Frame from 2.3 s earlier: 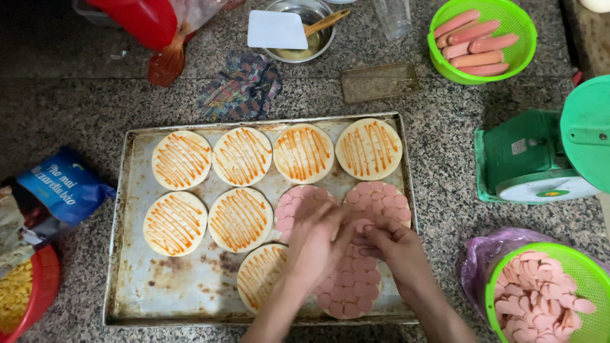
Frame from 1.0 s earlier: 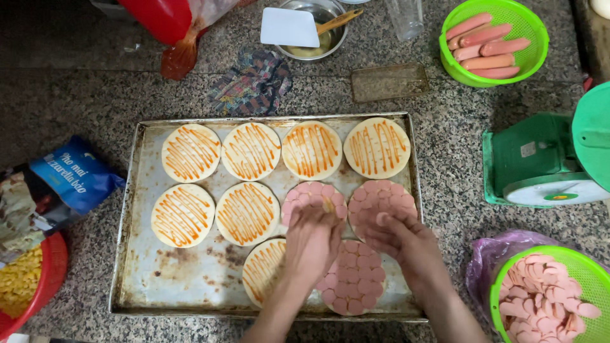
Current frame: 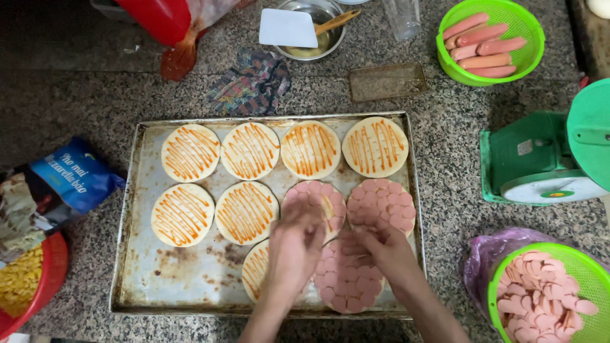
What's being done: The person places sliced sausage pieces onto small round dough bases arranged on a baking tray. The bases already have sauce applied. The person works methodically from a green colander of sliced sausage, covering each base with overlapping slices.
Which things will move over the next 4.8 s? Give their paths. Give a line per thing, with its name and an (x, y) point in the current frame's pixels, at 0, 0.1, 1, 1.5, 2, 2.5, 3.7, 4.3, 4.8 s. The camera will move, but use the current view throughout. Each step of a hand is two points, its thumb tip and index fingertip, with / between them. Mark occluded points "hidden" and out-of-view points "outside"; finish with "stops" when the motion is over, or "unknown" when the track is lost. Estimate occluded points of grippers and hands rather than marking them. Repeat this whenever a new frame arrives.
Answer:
handful of sausage slices: hidden hidden hidden hidden hidden (581, 306) (388, 276) (345, 246) (363, 228)
left hand: (322, 226)/(324, 226) (316, 223)/(317, 217) (324, 228)/(317, 228) (364, 284)/(350, 294) outside outside (392, 299)/(395, 287) (327, 247)/(331, 233) (324, 205)/(328, 201)
right hand: (357, 232)/(351, 224) (362, 231)/(356, 225) (371, 228)/(360, 227) (498, 252)/(485, 241) (567, 326)/(569, 290) (592, 313)/(575, 285) (392, 277)/(376, 254) (343, 243)/(332, 237) (359, 228)/(354, 214)

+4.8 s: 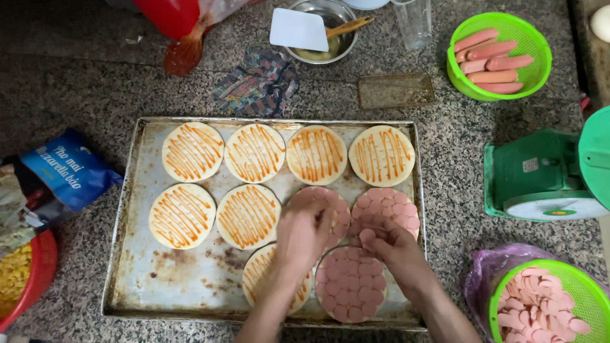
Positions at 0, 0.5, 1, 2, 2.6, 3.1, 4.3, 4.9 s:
handful of sausage slices: (368, 236) (364, 234) (359, 246) (372, 238) (359, 247) (362, 254) hidden (328, 306)
left hand: (330, 211)/(333, 207) (330, 206)/(323, 196) (353, 238)/(358, 228) (331, 222)/(334, 224) (330, 221)/(324, 199) (320, 226)/(327, 218) (346, 314)/(345, 289) (325, 327)/(323, 326)
right hand: (365, 236)/(358, 222) (363, 234)/(358, 225) (358, 235)/(349, 230) (372, 233)/(368, 229) (358, 243)/(355, 230) (360, 251)/(354, 234) (354, 279)/(346, 261) (327, 312)/(326, 307)

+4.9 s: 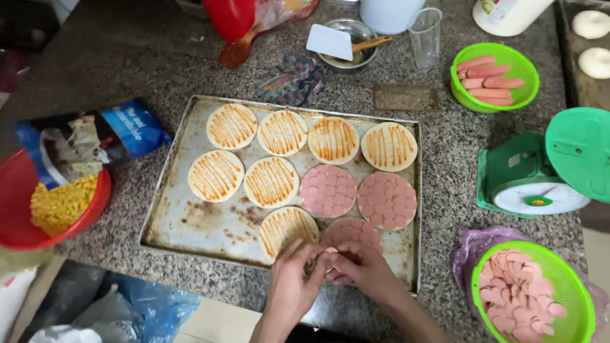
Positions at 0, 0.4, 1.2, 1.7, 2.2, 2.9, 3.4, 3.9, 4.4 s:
handful of sausage slices: (332, 257) (321, 233) (323, 230) (318, 234) (324, 228) (322, 232) (305, 240) (323, 234) (324, 233)
round pink sausage slice: hidden (261, 219) hidden hidden (292, 211) stops
left hand: (329, 257)/(327, 259) (271, 217)/(262, 227) (293, 207)/(288, 214) (308, 221)/(302, 227) (282, 224)/(287, 228) (292, 220)/(284, 225) (293, 232)/(296, 227) (291, 235)/(288, 236) (291, 235)/(282, 238)
right hand: (330, 260)/(329, 259) (324, 234)/(320, 227) (325, 233)/(322, 234) (322, 234)/(317, 236) (328, 228)/(323, 229) (323, 235)/(323, 235) (307, 238)/(303, 235) (327, 231)/(323, 231) (328, 230)/(323, 231)

